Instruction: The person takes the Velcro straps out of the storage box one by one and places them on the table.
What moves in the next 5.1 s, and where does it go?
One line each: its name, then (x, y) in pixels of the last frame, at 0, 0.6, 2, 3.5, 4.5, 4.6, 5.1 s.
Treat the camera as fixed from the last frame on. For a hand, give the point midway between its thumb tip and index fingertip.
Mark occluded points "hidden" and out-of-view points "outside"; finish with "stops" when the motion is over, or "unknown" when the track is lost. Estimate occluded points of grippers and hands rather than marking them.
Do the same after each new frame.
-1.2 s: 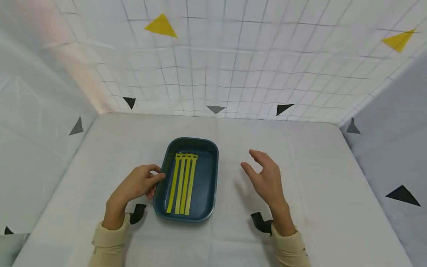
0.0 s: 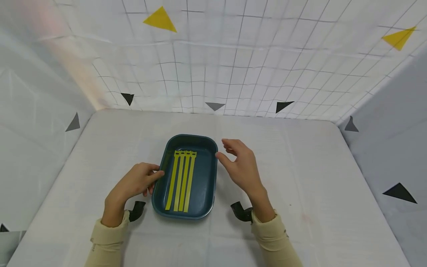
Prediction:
left hand: (168, 173) (168, 174) (168, 164) stops
right hand: (223, 148) (213, 147) (190, 144) (179, 150) (182, 153) (182, 153) (183, 146)

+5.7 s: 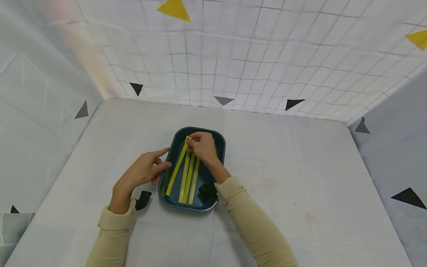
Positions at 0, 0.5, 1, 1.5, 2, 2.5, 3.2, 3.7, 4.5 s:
yellow Velcro strap: (177, 166) (184, 165) (183, 166) (189, 169) (197, 166) (209, 167) (224, 169) (233, 173) (236, 180)
right hand: (191, 139) (192, 135) (193, 135) (199, 135) (208, 132) (219, 133) (235, 136) (245, 141) (246, 151)

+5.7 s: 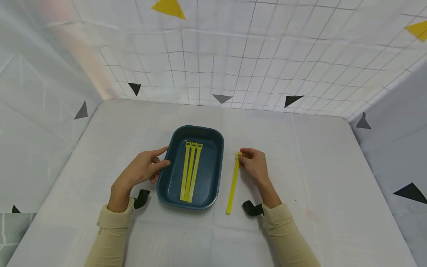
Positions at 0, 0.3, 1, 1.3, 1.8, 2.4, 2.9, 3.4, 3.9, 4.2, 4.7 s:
right hand: (243, 154) (244, 154) (245, 154) (245, 154) (245, 151) (240, 145) (234, 141) (230, 139) (226, 138) (223, 137) (216, 135)

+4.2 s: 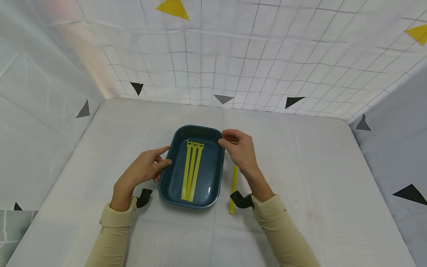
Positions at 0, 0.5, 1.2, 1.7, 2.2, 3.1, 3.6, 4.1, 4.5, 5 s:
right hand: (225, 136) (218, 134) (210, 134) (204, 133) (198, 132) (195, 139) (194, 142) (194, 144) stops

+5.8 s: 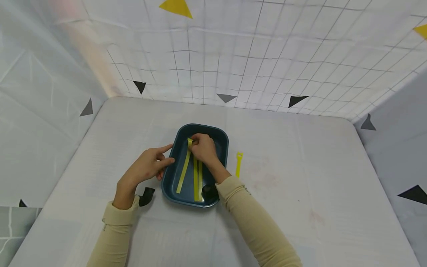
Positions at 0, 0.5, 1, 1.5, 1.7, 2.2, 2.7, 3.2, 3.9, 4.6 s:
yellow Velcro strap: (185, 166) (186, 164) (186, 162) (185, 160) (185, 159) (185, 156) (185, 154) (189, 154) (192, 154) (198, 157)
right hand: (195, 142) (194, 140) (196, 137) (193, 140) (194, 139) (195, 136) (195, 135) (199, 134) (201, 133) (208, 136)

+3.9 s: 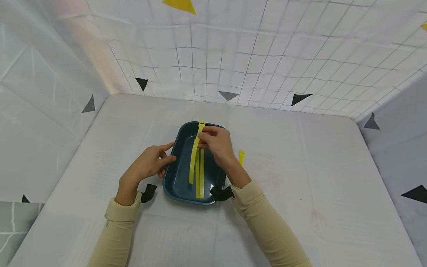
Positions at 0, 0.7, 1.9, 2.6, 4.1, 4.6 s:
yellow Velcro strap: (194, 152) (200, 155) (211, 161) (221, 165) (243, 173) (249, 175)
right hand: (204, 131) (210, 134) (220, 137) (229, 141) (251, 152) (259, 153)

